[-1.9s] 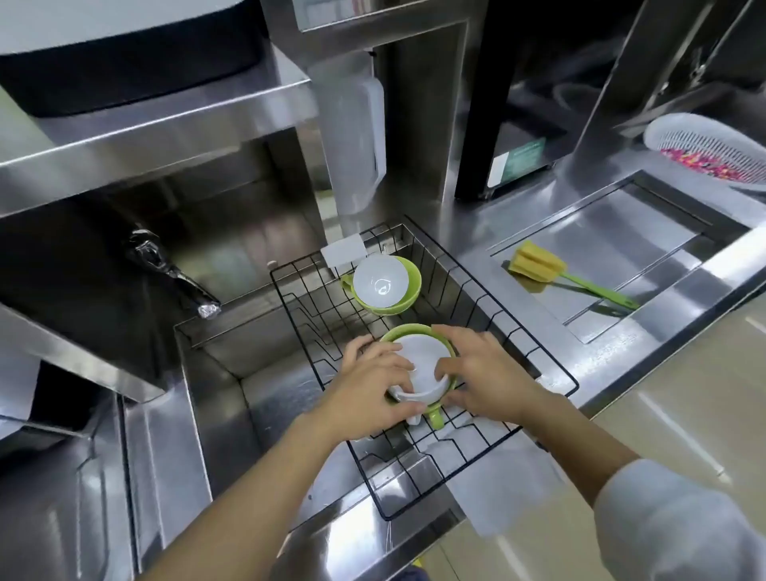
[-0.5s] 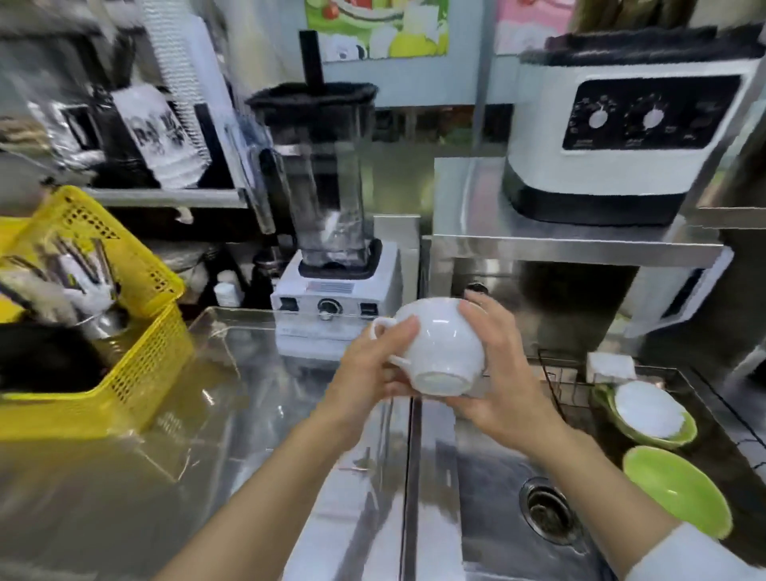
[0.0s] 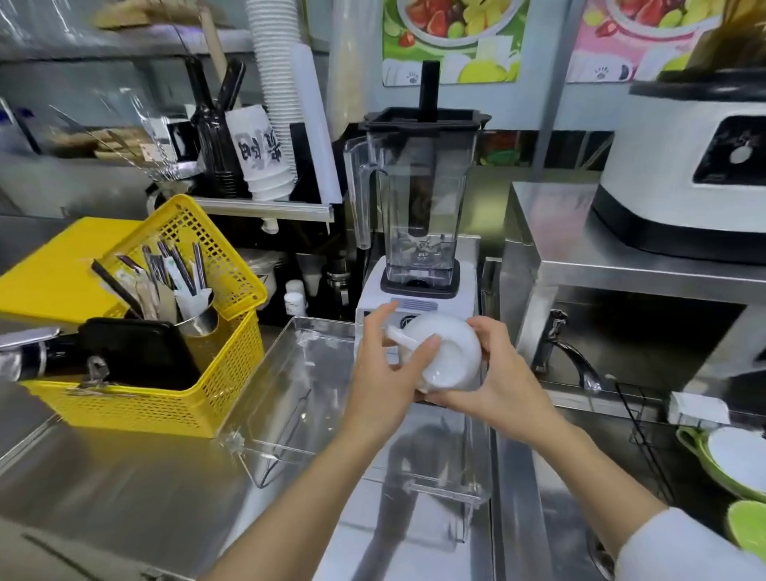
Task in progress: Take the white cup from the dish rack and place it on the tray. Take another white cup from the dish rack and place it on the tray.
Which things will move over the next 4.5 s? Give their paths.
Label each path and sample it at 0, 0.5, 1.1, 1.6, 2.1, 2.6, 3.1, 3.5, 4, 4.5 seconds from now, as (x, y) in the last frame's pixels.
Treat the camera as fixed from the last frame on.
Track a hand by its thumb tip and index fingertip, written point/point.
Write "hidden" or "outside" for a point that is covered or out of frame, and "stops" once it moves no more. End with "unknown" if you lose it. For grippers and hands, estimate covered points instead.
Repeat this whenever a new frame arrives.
plain white cup: (439, 352) (432, 369) stops
white cup with gold handle: (740, 456) (740, 456) (740, 456) (740, 456) (737, 458) (744, 436) (752, 398) (610, 327) (353, 327) (326, 347)
left hand: (439, 338)/(412, 304) (444, 364)/(415, 337) (528, 337)/(494, 299) (759, 429)/(714, 388) (717, 444)/(688, 425) (720, 411)/(700, 405) outside/(746, 394) (644, 361)/(601, 300) (369, 353)/(348, 300) (336, 368)/(323, 324)
right hand: (422, 397)/(456, 322) (428, 383)/(434, 342) (505, 368)/(517, 308) (741, 425)/outside outside outside (763, 405)/(757, 393) (658, 343)/(655, 324) (389, 321)/(398, 336) (364, 342)/(364, 347)

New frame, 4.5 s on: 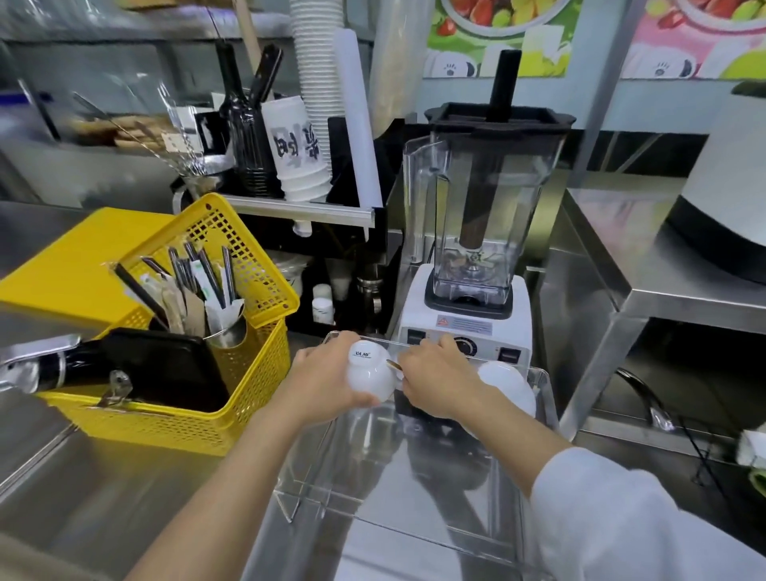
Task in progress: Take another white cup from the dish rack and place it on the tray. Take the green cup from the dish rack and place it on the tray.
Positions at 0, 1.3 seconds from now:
left hand: (383, 398)/(366, 345) outside
right hand: (411, 367)/(412, 373) outside

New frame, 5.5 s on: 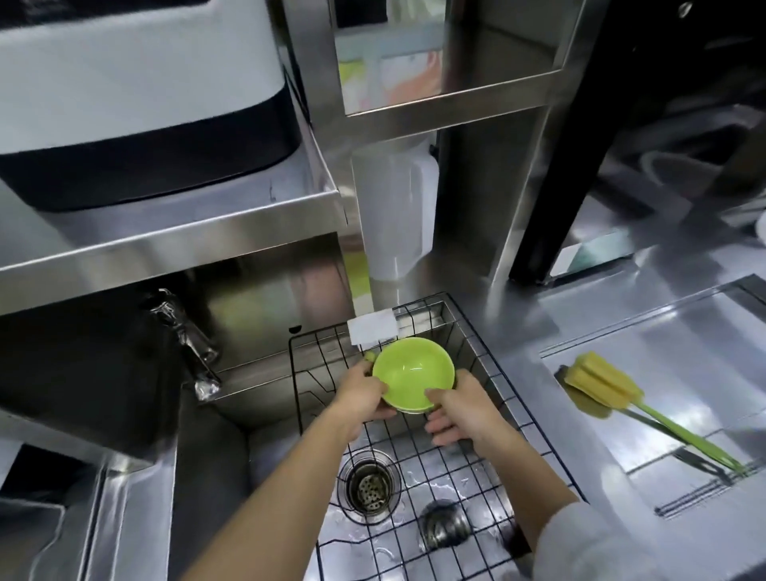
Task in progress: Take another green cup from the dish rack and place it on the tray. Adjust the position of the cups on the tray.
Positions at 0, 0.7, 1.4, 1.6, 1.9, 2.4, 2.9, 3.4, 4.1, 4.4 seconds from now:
green cup: (413, 374) (309, 384) hidden hidden hidden outside outside stops
left hand: (384, 390)/(386, 362) (283, 328)/(289, 341) unknown
right hand: (426, 389)/(438, 384) (335, 367)/(347, 360) unknown

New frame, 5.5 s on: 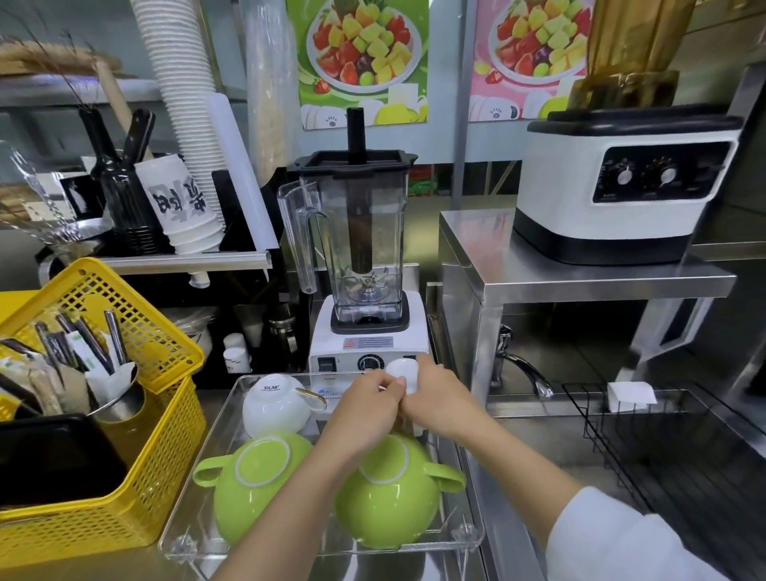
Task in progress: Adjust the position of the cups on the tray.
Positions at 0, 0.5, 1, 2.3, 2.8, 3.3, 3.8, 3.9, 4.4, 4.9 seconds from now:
plain white cup: (403, 377) (402, 388) (394, 399) stops
green cup: (266, 488) (266, 488) (266, 488) (266, 488) (266, 488) (262, 490) (241, 500) (236, 505) (228, 503) (243, 490)
left hand: (403, 375)/(409, 392) (394, 375)/(397, 386) (399, 397)/(385, 362) (410, 508)/(380, 411) (305, 434)/(290, 391) (209, 473)/(214, 469) (234, 521)/(217, 569) (231, 525)/(229, 574) (221, 526)/(200, 443) (251, 522)/(229, 428)
right hand: (398, 392)/(410, 374) (394, 418)/(399, 388) (424, 406)/(400, 392) (446, 481)/(439, 470) (422, 445)/(418, 432) (244, 525)/(268, 463) outside/(248, 438) outside/(241, 440) (285, 548)/(214, 453) (310, 490)/(276, 434)

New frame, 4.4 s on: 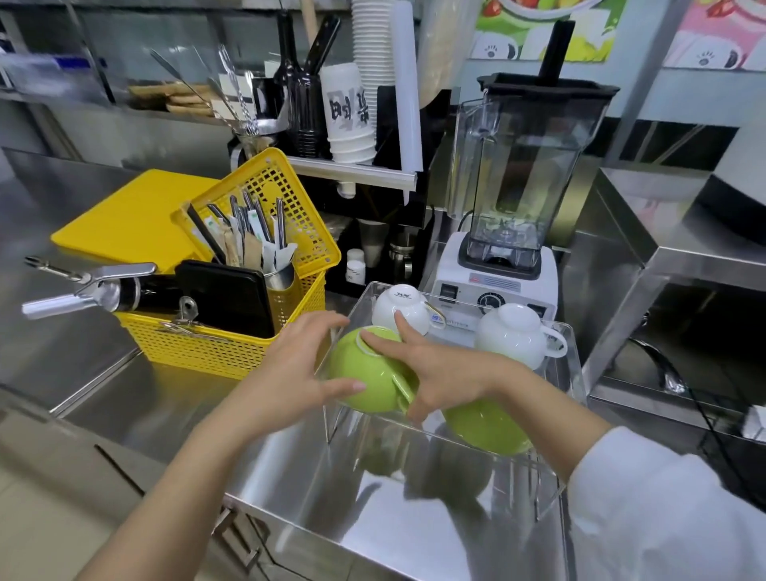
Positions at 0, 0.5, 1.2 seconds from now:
left hand: (368, 381)/(357, 315) (381, 390)/(371, 315) (388, 313)/(378, 278)
right hand: (405, 419)/(360, 329) (429, 386)/(405, 333) (465, 305)/(462, 301)

